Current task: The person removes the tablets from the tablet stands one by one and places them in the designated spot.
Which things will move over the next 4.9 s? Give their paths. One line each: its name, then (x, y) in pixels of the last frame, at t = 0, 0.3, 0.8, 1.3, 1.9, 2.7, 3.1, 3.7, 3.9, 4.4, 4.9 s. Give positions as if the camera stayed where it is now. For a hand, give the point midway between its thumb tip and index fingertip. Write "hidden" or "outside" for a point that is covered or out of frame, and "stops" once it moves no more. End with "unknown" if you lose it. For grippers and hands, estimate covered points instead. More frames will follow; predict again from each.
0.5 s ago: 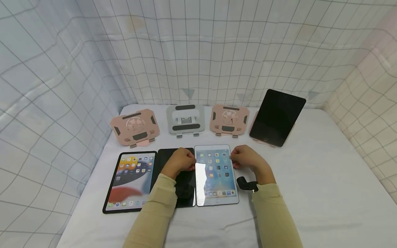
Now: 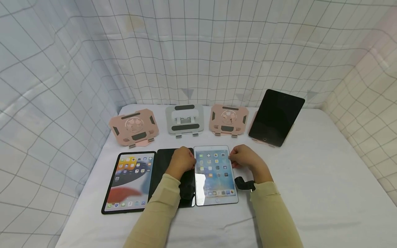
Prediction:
left hand: (187, 163) (188, 163) (190, 161) (197, 153) (215, 138) (246, 121) (250, 107) (256, 103) (256, 103) (255, 106) (255, 107)
right hand: (223, 158) (223, 158) (227, 156) (240, 153) (261, 145) (288, 131) (294, 121) (293, 112) (293, 112) (293, 115) (294, 116)

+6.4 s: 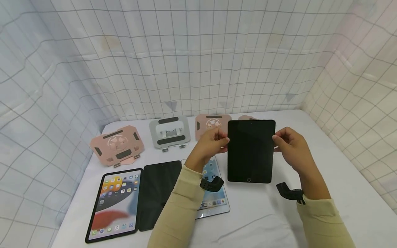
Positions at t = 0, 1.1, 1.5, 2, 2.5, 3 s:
black tablet with home button: (251, 152) (246, 168) (245, 172) (245, 176) (244, 178) (243, 179)
left hand: (222, 139) (217, 155) (217, 159) (216, 163) (215, 165) (213, 167)
right hand: (267, 137) (257, 149) (254, 152) (251, 155) (249, 159) (247, 160)

